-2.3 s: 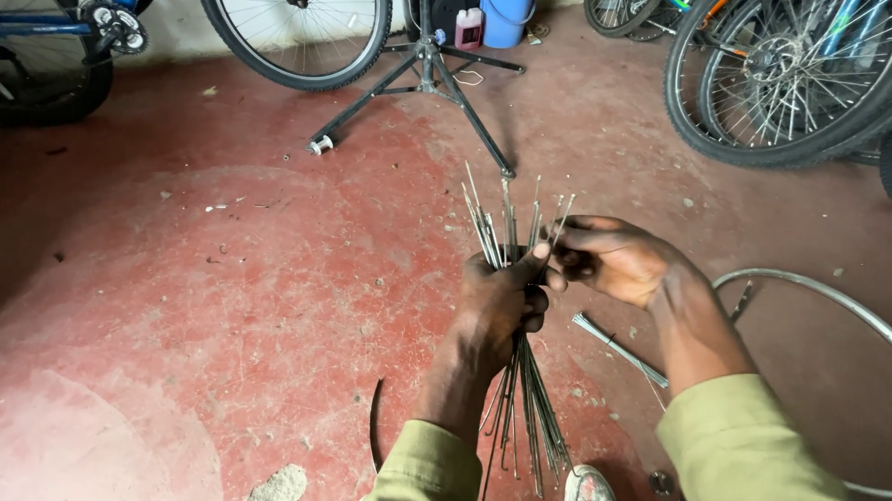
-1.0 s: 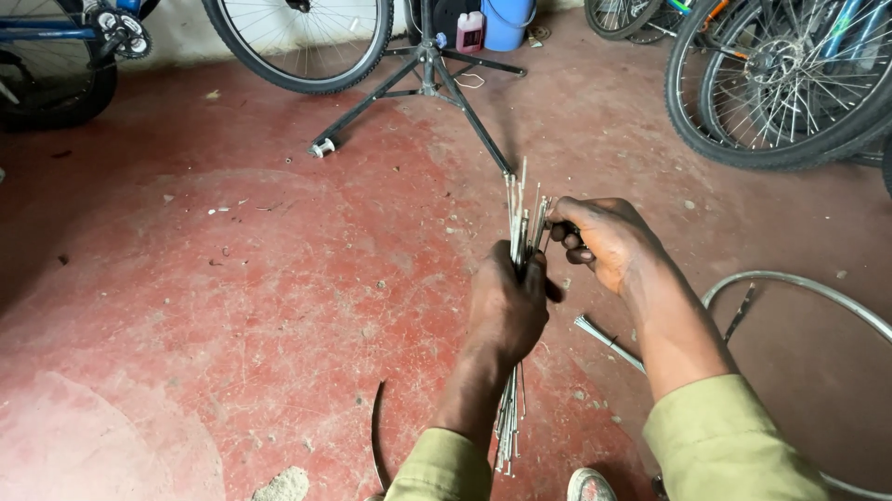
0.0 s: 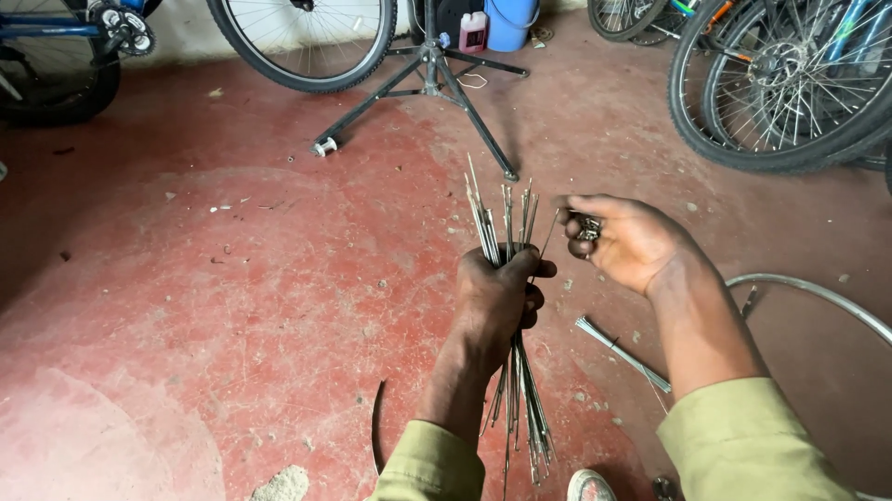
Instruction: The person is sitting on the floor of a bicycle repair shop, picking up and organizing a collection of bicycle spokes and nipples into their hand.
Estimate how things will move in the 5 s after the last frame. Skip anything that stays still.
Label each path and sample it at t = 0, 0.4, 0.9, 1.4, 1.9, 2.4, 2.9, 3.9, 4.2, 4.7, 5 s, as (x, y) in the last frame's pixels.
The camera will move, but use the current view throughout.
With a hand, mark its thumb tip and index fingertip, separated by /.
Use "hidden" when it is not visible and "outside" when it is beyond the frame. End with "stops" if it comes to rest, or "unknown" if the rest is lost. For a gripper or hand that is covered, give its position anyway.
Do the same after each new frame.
left hand: (532, 257)/(548, 273) (529, 252)/(542, 268) (529, 255)/(540, 270) (529, 257)/(536, 268) (527, 256)/(532, 265) (528, 256)/(533, 270) (529, 256)/(532, 267) stops

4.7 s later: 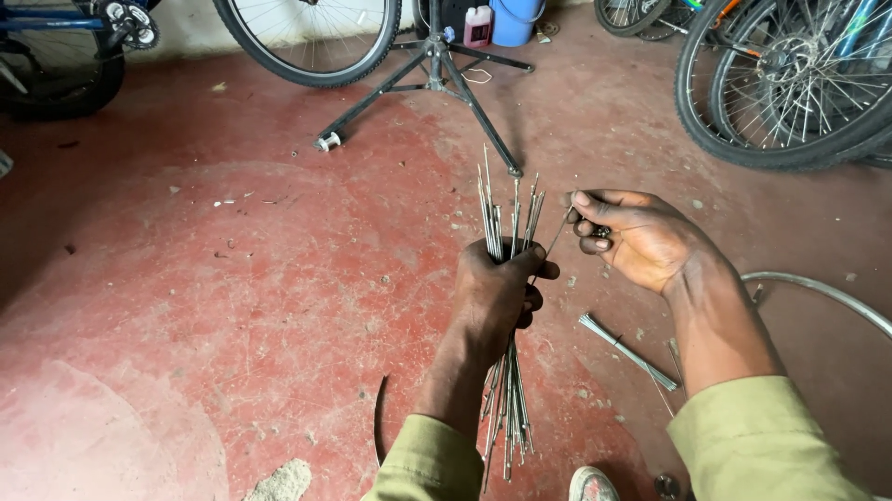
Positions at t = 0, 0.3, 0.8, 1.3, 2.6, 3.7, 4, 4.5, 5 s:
left hand: (534, 251)/(536, 260) (534, 253)/(535, 259) (530, 249)/(533, 258) (533, 249)/(534, 257) (536, 246)/(532, 252) (537, 248)/(532, 254) (537, 247)/(532, 252) (555, 236)/(544, 249) (541, 248)/(547, 250)
right hand: (579, 200)/(573, 200) (577, 204)/(573, 202) (567, 201)/(570, 207) (570, 193)/(571, 203) (574, 193)/(573, 198) (566, 191)/(580, 202) (583, 165)/(578, 191) (558, 193)/(561, 195) (577, 197)/(576, 194)

